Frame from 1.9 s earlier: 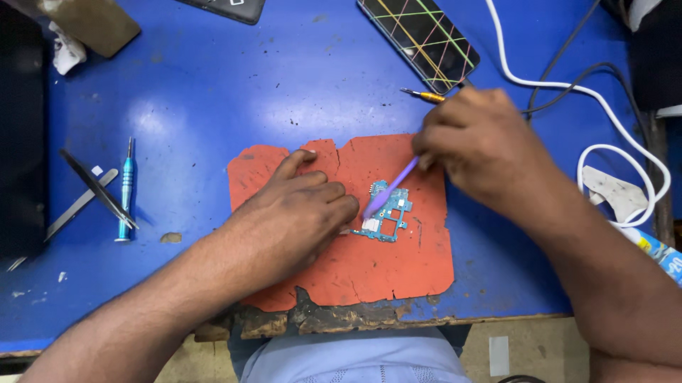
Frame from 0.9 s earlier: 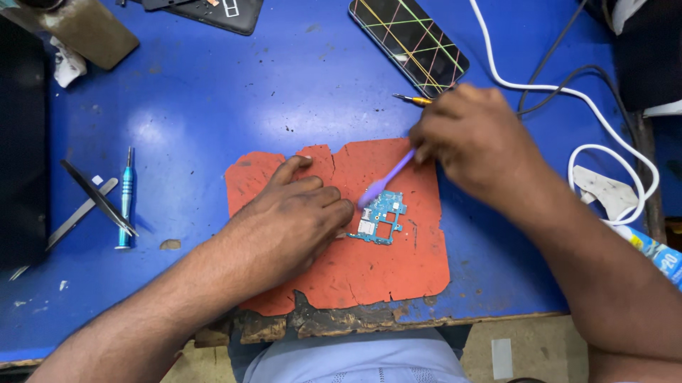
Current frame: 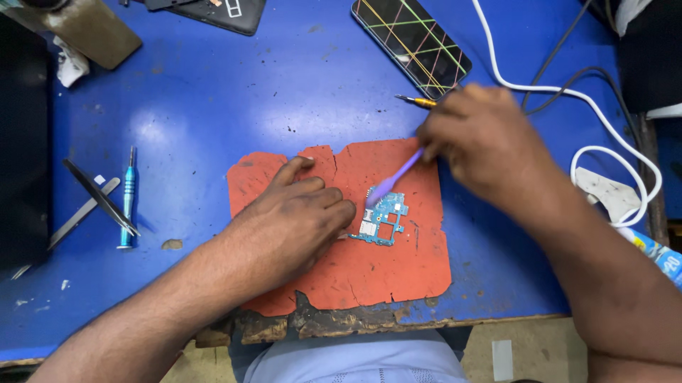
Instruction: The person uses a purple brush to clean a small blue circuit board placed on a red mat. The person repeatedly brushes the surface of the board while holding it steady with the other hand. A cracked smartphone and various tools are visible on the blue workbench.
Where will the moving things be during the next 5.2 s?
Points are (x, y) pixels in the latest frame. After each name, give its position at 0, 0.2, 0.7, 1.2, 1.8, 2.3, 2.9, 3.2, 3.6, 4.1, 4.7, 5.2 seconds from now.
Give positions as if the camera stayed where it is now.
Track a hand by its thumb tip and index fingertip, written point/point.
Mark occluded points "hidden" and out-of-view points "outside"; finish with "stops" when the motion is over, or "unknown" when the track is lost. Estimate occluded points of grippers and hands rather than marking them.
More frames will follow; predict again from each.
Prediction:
purple toothbrush: (411, 162) (417, 161) (411, 178) (419, 173) (414, 167) (413, 165) (405, 172) (398, 183) (415, 160) (396, 180) (397, 180) (418, 155)
right hand: (426, 148)/(425, 146) (427, 153)/(422, 144) (439, 152)/(427, 151) (445, 153)/(435, 147) (434, 154)/(429, 147) (422, 155)/(418, 149) (428, 161)/(417, 156) (429, 169)/(419, 162) (425, 152)/(426, 143) (430, 158)/(428, 156) (428, 154)/(425, 152) (428, 145)/(438, 141)

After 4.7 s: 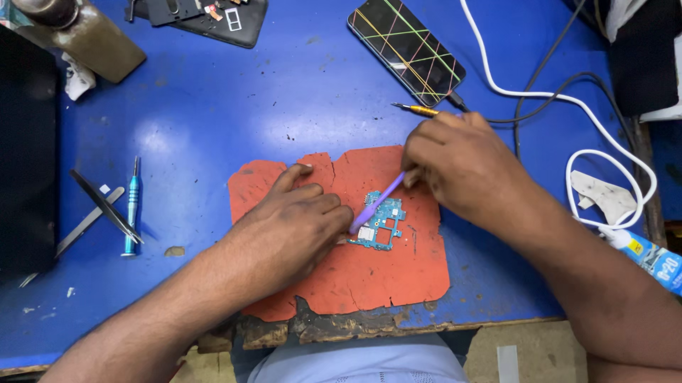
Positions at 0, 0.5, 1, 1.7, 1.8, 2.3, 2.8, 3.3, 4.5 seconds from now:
purple toothbrush: (393, 186) (413, 161) (397, 180) (410, 168) (403, 174) (410, 168) (395, 197) (419, 171) (416, 165)
right hand: (423, 161)/(420, 159) (423, 152)/(432, 148) (426, 167)/(423, 164) (421, 159)/(425, 153) (417, 166)/(421, 161) (424, 160)/(423, 154) (426, 175)/(423, 172) (431, 163)/(430, 155) (428, 158)/(431, 150)

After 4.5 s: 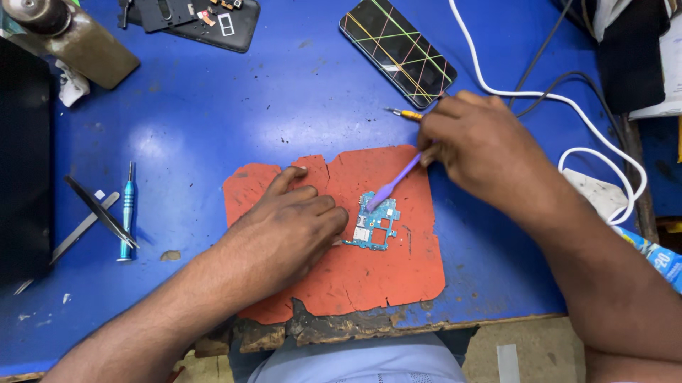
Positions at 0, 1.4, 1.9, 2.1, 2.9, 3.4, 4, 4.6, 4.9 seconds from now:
purple toothbrush: (410, 166) (387, 194) (409, 163) (388, 193) (402, 175) (393, 200) (391, 206) (404, 175) (408, 168)
small blue circuit board: (375, 222) (376, 222) (374, 223) (376, 222) (375, 223) (377, 224) (372, 209) (370, 222) (370, 223)
left hand: (327, 242)/(326, 236) (328, 241)/(328, 235) (330, 241)/(325, 234) (329, 242)/(329, 235) (326, 243)/(327, 234) (326, 241)/(328, 234) (323, 243)/(325, 235) (314, 258)/(323, 240) (317, 249)/(325, 237)
right hand: (422, 159)/(425, 151) (413, 176)/(412, 174) (418, 157)/(421, 151) (411, 171)/(412, 172) (413, 166)/(413, 160) (420, 189)/(413, 185) (413, 190)/(411, 183) (417, 168)/(413, 160) (417, 163)/(410, 154)

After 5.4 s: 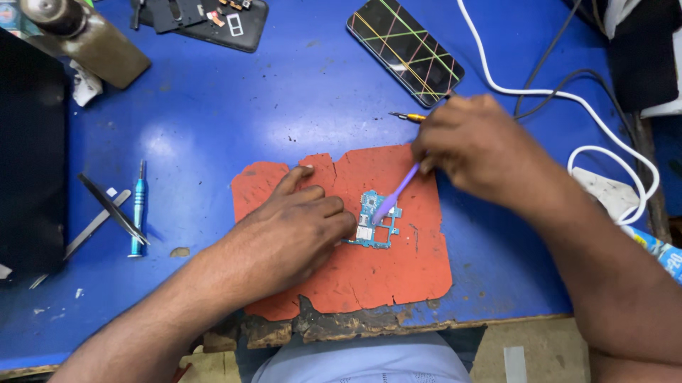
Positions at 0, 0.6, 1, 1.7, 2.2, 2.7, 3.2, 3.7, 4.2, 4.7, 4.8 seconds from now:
purple toothbrush: (410, 176) (414, 172) (421, 166) (412, 173) (410, 169) (412, 163) (399, 178) (411, 161) (399, 177) (405, 172) (400, 179)
left hand: (326, 248)/(346, 233) (323, 246)/(349, 233) (320, 250)/(350, 234) (320, 248)/(349, 233) (323, 248)/(350, 234) (322, 245)/(345, 235) (325, 249)/(345, 236) (316, 244)/(342, 236) (318, 242)/(337, 237) (323, 241)/(324, 230) (331, 241)/(327, 230)
right hand: (426, 162)/(417, 160) (428, 163)/(419, 155) (433, 158)/(429, 148) (436, 162)/(429, 154) (429, 160)/(424, 153) (422, 160)/(426, 148) (432, 156)/(430, 155) (422, 155)/(427, 147) (431, 165)/(428, 163) stops

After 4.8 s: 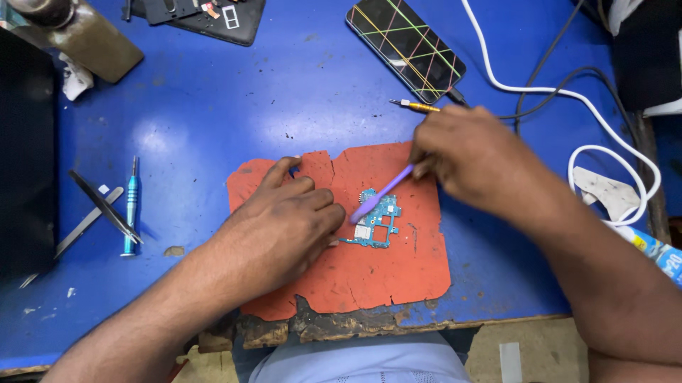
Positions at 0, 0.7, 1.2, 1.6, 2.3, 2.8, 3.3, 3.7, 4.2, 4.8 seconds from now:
purple toothbrush: (401, 177) (403, 186) (412, 172) (403, 185) (393, 196) (411, 162) (395, 178) (405, 170) (400, 175) (412, 168)
right hand: (432, 158)/(426, 156) (438, 168)/(429, 168) (430, 161)/(426, 155) (436, 162)/(433, 164) (423, 175)/(427, 171) (424, 158)/(429, 148) (427, 159)/(425, 157) (425, 159)/(422, 159) (436, 157)/(426, 157) (430, 156)/(428, 152)

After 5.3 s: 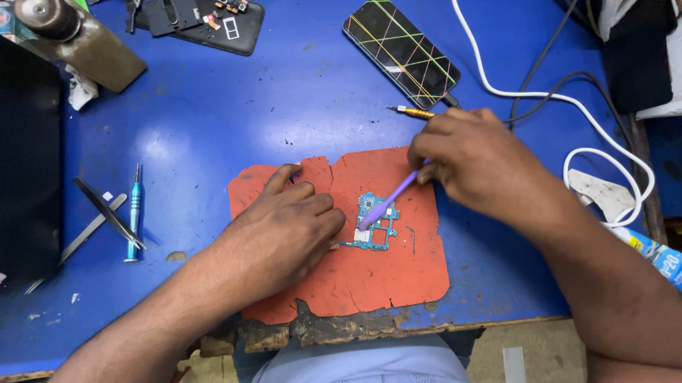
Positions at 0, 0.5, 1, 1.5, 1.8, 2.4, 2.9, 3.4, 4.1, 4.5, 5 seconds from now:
purple toothbrush: (406, 183) (411, 174) (403, 188) (404, 188) (417, 179) (425, 178) (404, 190) (422, 185) (408, 191) (415, 184) (422, 169)
right hand: (430, 170)/(422, 163) (433, 170)/(421, 165) (430, 184)/(423, 182) (433, 182)/(425, 180) (448, 176)/(438, 174) (442, 177)/(432, 172) (442, 182)/(429, 182) (444, 185)/(429, 181) (442, 175)/(432, 178) (448, 178)/(433, 171) (466, 161)/(455, 157)

